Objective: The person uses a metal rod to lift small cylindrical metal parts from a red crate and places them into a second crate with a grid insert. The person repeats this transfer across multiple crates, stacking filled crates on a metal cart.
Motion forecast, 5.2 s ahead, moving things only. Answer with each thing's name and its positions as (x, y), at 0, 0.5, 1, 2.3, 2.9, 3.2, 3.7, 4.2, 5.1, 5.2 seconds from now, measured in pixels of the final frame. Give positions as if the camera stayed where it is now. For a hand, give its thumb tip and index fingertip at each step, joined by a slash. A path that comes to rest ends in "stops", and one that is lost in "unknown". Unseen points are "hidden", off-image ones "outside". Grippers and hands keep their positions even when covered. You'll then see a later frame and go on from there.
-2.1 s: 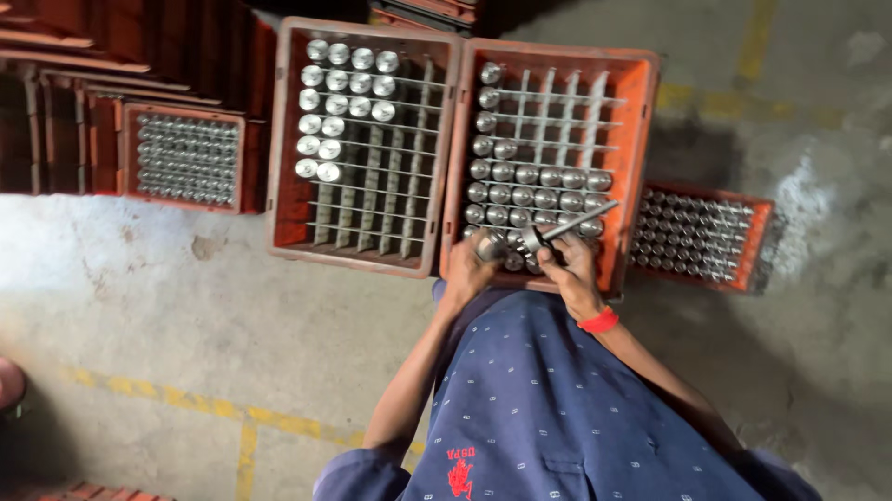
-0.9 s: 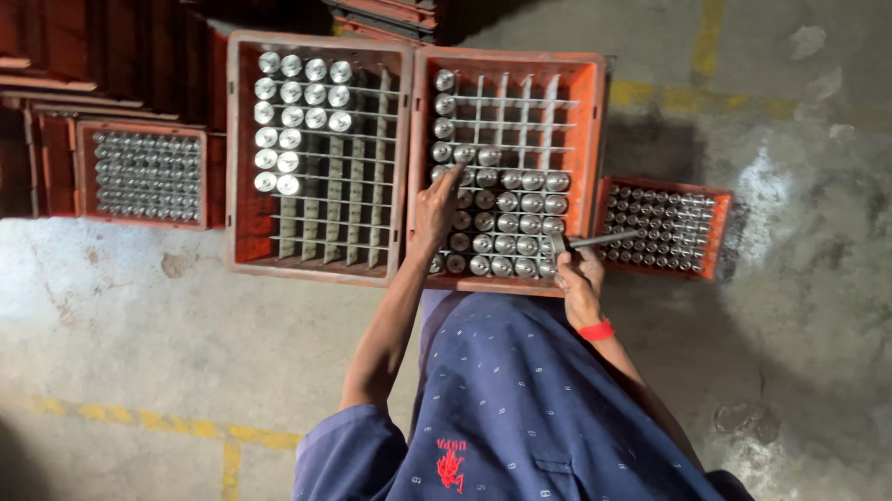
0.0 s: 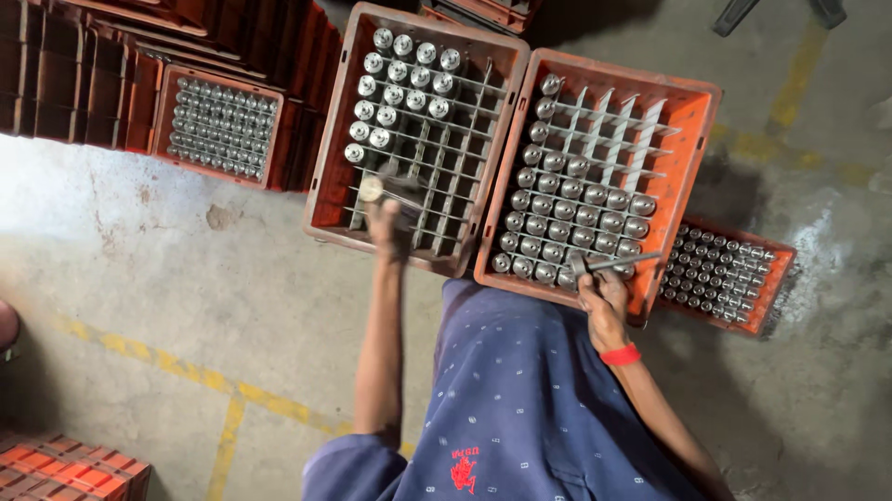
metal rod tool with round head: (602, 264) (600, 268) (691, 261) (617, 269) (612, 265) (628, 277) (693, 276) (668, 284) (594, 257) (599, 263)
cylindrical metal part: (382, 192) (552, 283) (576, 212) (602, 174) stops
cylindrical metal part: (354, 153) (354, 153) (354, 153) (347, 168) (564, 280) (591, 291) (621, 181) stops
cylindrical metal part: (381, 138) (381, 138) (381, 138) (381, 138) (381, 138) (381, 138) (381, 138) (379, 140) (528, 265) (552, 280)
left hand: (401, 197)/(392, 176) (559, 291)/(553, 270) (571, 228)/(579, 188) (348, 177)/(327, 157) (567, 287)/(559, 271) (593, 308)/(587, 280) (578, 185)/(631, 167) (397, 165)/(403, 131) (535, 279)/(532, 256) (553, 297)/(553, 271)
right hand: (578, 279)/(579, 261) (579, 289)/(584, 265) (661, 271)/(668, 254) (595, 282)/(601, 263) (591, 285)/(593, 260) (610, 299)/(613, 275) (668, 282)/(676, 268) (642, 287)/(647, 277) (573, 276)/(578, 256) (580, 284)/(584, 263)

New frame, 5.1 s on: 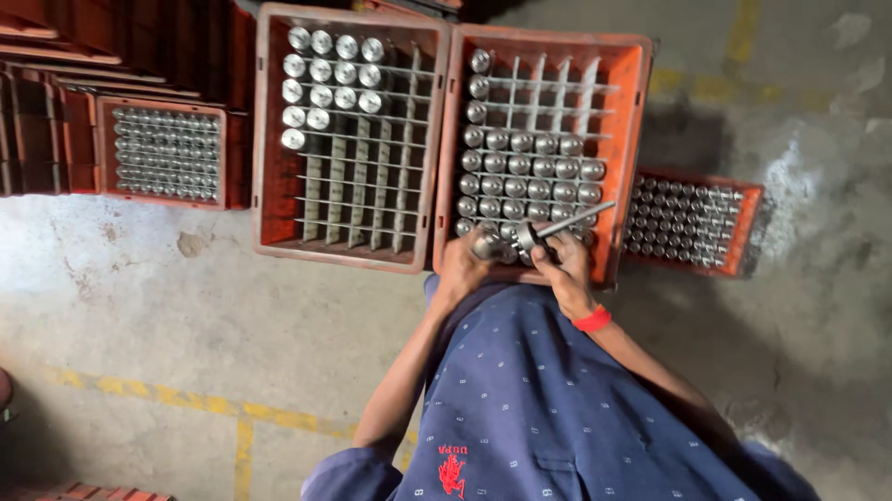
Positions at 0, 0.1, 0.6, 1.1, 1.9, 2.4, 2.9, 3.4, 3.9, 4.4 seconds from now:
metal rod tool with round head: (551, 228) (555, 234) (622, 226) (641, 234) (595, 231) (544, 218) (572, 238) (634, 233) (620, 244) (603, 243)
cylindrical metal part: (486, 246) (512, 258) (546, 239) (594, 149) (586, 151) (586, 151) (586, 151) (586, 151) (584, 150) (596, 142)
cylindrical metal part: (293, 139) (293, 139) (293, 139) (293, 139) (287, 135) (470, 234) (538, 263) (490, 115) (499, 112) (499, 112)
left hand: (498, 259)/(493, 235) (518, 274)/(515, 248) (548, 257)/(543, 220) (548, 167)/(595, 132) (301, 132)/(276, 127) (486, 236)/(478, 225) (548, 281)/(536, 261) (471, 124)/(491, 89) (562, 146)/(541, 149) (508, 156)/(503, 147)
right hand: (532, 251)/(536, 229) (539, 258)/(542, 235) (598, 246)/(605, 222) (616, 246)/(622, 228) (570, 246)/(578, 228) (527, 244)/(529, 213) (559, 266)/(557, 241) (611, 247)/(619, 227) (602, 252)/(603, 236) (583, 252)/(582, 246)

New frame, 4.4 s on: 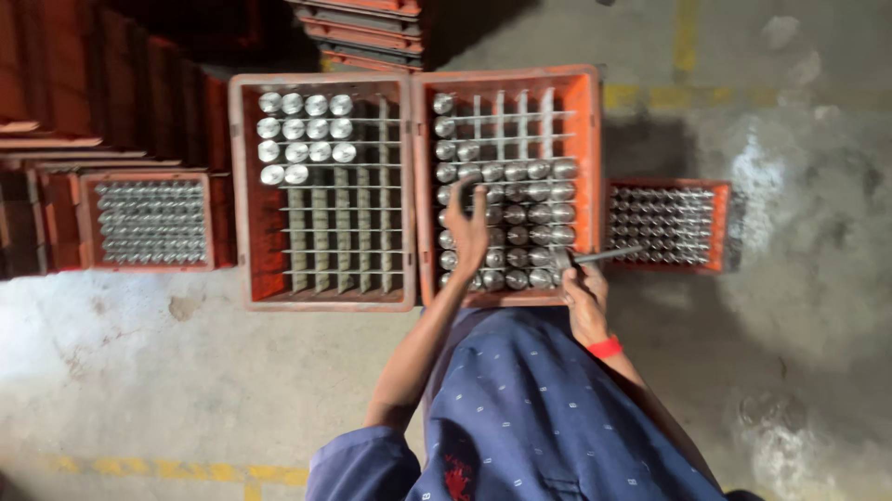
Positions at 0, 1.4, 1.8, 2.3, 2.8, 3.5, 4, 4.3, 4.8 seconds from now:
metal rod tool with round head: (584, 257) (550, 262) (589, 248) (616, 250) (598, 254) (531, 245) (544, 265) (576, 253) (627, 249)
cylindrical metal part: (295, 174) (508, 289) (523, 278) (481, 148) stops
cylindrical metal part: (272, 174) (272, 174) (272, 174) (272, 174) (274, 169) (415, 246) (510, 292) (540, 280) (506, 146)
left hand: (481, 188)/(476, 180) (515, 296)/(505, 282) (539, 286)/(521, 259) (476, 159)/(485, 137) (293, 175)/(250, 158) (444, 245)/(431, 245) (522, 309)/(520, 288) (553, 302)/(550, 276) (487, 166)/(513, 129)
right hand: (566, 269)/(565, 262) (536, 290)/(535, 262) (575, 274)/(572, 247) (596, 263)/(595, 247) (577, 274)/(582, 250) (516, 268)/(515, 247) (536, 293)/(526, 269) (565, 277)/(562, 255) (608, 259)/(610, 247)

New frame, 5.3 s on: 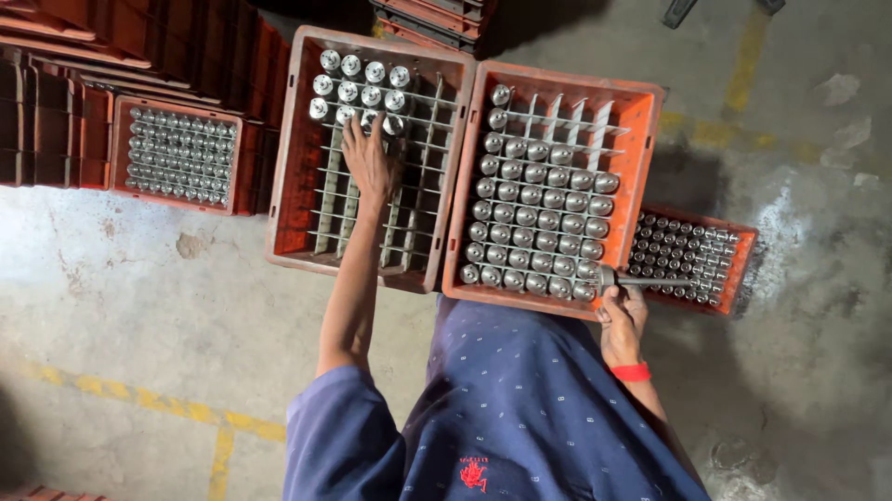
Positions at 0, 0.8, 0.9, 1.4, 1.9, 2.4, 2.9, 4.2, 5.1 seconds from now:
metal rod tool with round head: (630, 281) (556, 251) (556, 260) (593, 275) (650, 281) (637, 280) (597, 279) (610, 283) (656, 284)
cylindrical metal part: (393, 124) (491, 268) (509, 284) (547, 298) (576, 160) (586, 157) stops
cylindrical metal part: (369, 121) (369, 121) (369, 121) (369, 121) (369, 121) (369, 121) (371, 118) (569, 300) (611, 159)
left hand: (402, 139)/(380, 111) (505, 281)/(500, 253) (518, 299)/(511, 277) (555, 317)/(550, 286) (544, 170)/(590, 138) (422, 151)/(395, 129) (385, 120)/(361, 102) (560, 319)/(558, 303) (504, 154)/(520, 126)
right hand: (607, 291)/(612, 277) (537, 274)/(539, 253) (538, 282)/(539, 261) (581, 295)/(581, 271) (624, 293)/(632, 272) (612, 291)/(618, 274) (575, 293)/(581, 277) (592, 308)/(594, 285) (629, 294)/(638, 275)

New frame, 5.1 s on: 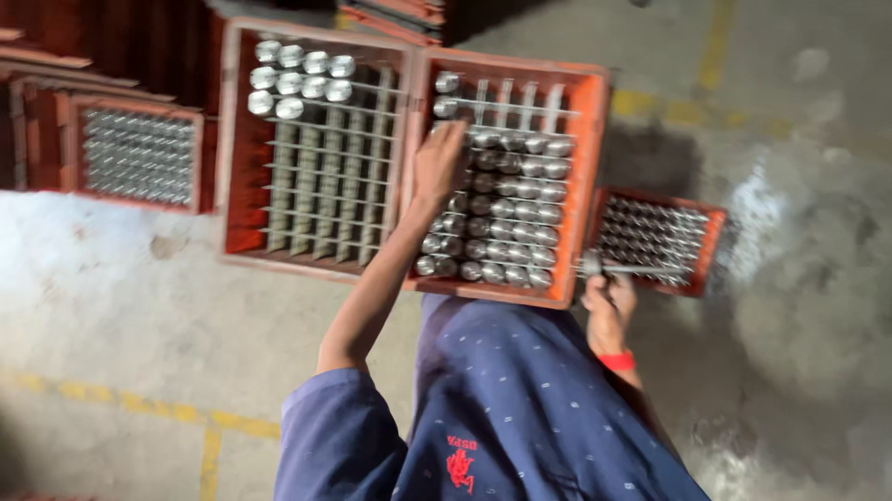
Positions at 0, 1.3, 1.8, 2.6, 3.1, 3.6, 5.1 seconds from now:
metal rod tool with round head: (616, 269) (524, 248) (565, 257) (631, 245) (596, 277) (527, 278) (596, 255)
cylindrical metal part: (288, 107) (466, 274) (505, 283) (466, 115) stops
cylindrical metal part: (261, 102) (261, 102) (261, 102) (261, 102) (261, 102) (263, 112) (452, 113)
left hand: (458, 143)/(469, 114) (482, 284)/(473, 267) (515, 294)/(506, 278) (470, 132)/(460, 94) (327, 140)/(318, 102) (284, 125)/(257, 102) (459, 133)/(440, 87)
right hand: (590, 279)/(599, 260) (508, 274)/(511, 248) (545, 286)/(548, 258) (606, 262)/(615, 239) (605, 291)/(577, 265) (510, 296)/(514, 266) (570, 267)/(580, 245)

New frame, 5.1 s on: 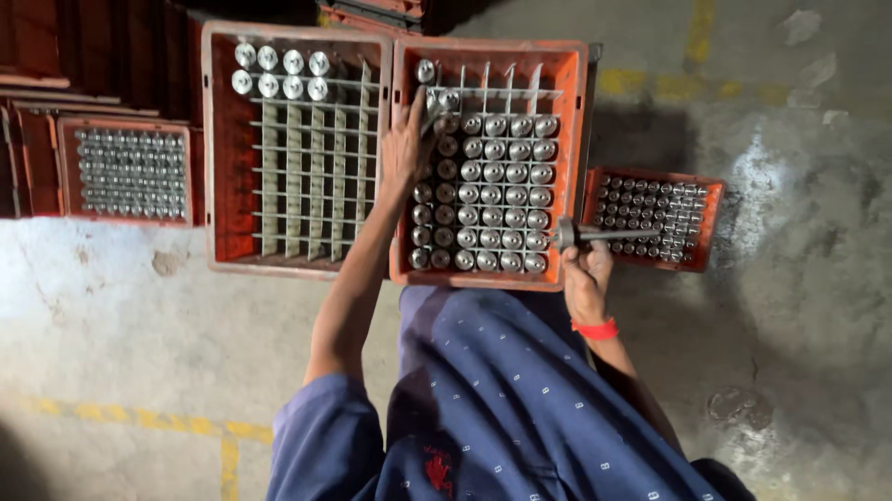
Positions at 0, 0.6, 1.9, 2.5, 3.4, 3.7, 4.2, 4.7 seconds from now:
metal rod tool with round head: (591, 234) (543, 247) (525, 238) (605, 226) (582, 282) (581, 294) (521, 239) (522, 247)
cylindrical metal part: (433, 103) (450, 74) stops
cylindrical metal part: (318, 88) (318, 88) (477, 263) (473, 170) (474, 100) stops
cylindrical metal part: (319, 63) (319, 63) (319, 63) (319, 63) (329, 67) (306, 71) (447, 259) (478, 270)
left hand: (444, 123)/(421, 78) (394, 119)/(392, 88) (480, 274)/(475, 256) (490, 184)/(471, 145) (355, 73)/(326, 45) (339, 85)/(309, 67) (465, 272)/(455, 253) (497, 290)/(491, 262)
right hand: (565, 249)/(574, 226) (540, 262)/(535, 255) (502, 271)/(507, 239) (573, 244)/(586, 222) (556, 291)/(564, 275) (556, 302)/(564, 286) (495, 264)/(503, 239) (507, 278)/(510, 249)

